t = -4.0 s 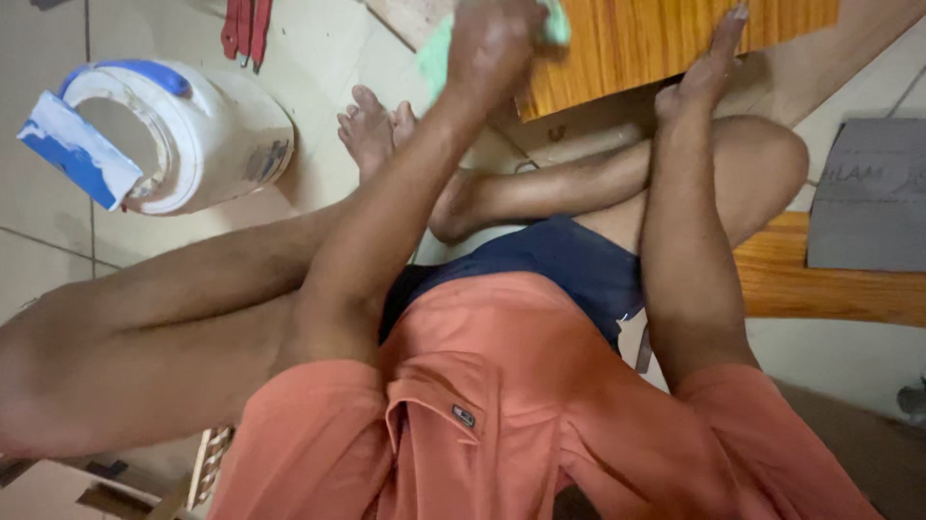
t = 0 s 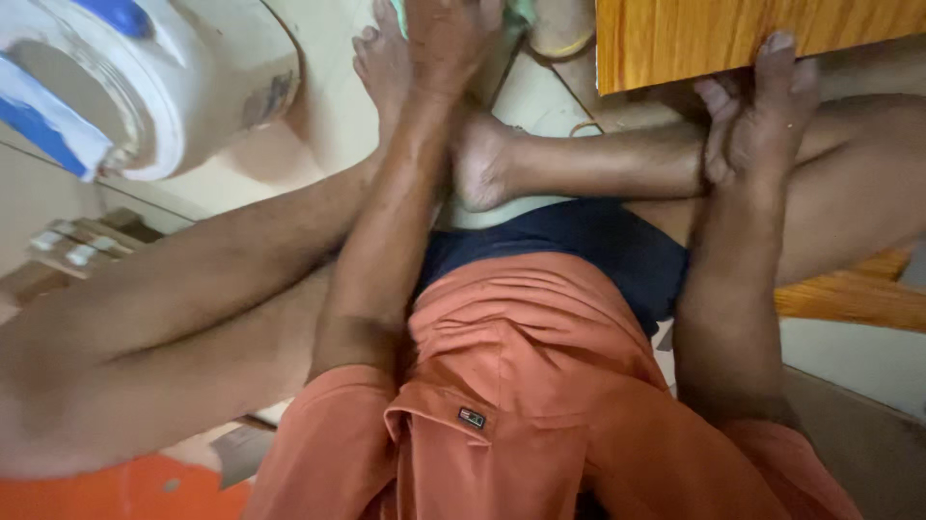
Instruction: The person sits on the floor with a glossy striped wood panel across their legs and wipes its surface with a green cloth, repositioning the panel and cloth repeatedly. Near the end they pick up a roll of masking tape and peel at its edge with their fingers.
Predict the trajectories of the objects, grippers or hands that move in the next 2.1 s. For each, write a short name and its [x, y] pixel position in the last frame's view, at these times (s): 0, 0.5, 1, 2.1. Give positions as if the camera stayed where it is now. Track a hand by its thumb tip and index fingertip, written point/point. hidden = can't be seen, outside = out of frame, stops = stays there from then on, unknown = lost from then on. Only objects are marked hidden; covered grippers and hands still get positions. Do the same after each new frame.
green cloth: [515, 12] hidden hidden outside
glossy striped wood panel: [738, 29] outside outside outside
right hand: [784, 35]/[776, 14] [845, 0]/outside outside outside

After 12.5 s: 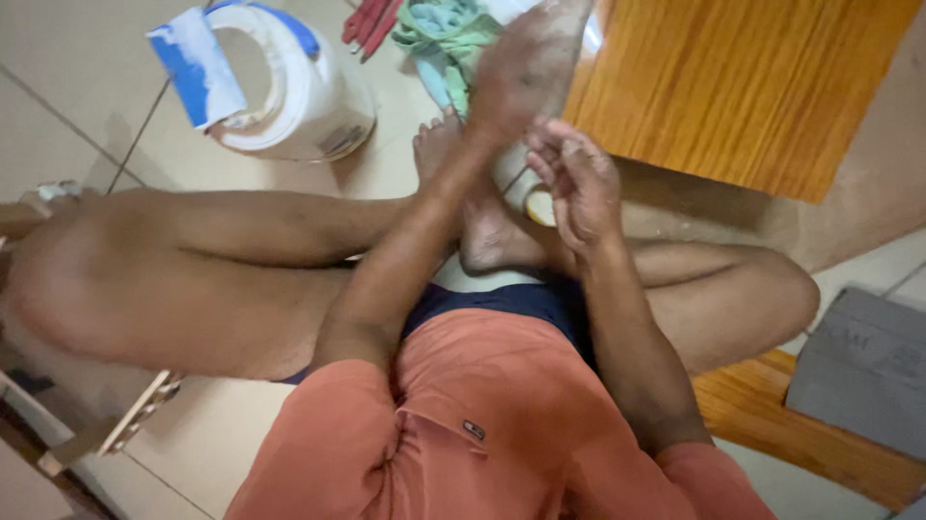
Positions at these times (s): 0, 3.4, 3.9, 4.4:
left hand: [563, 65]/[553, 32] outside outside [705, 106]/[697, 40]

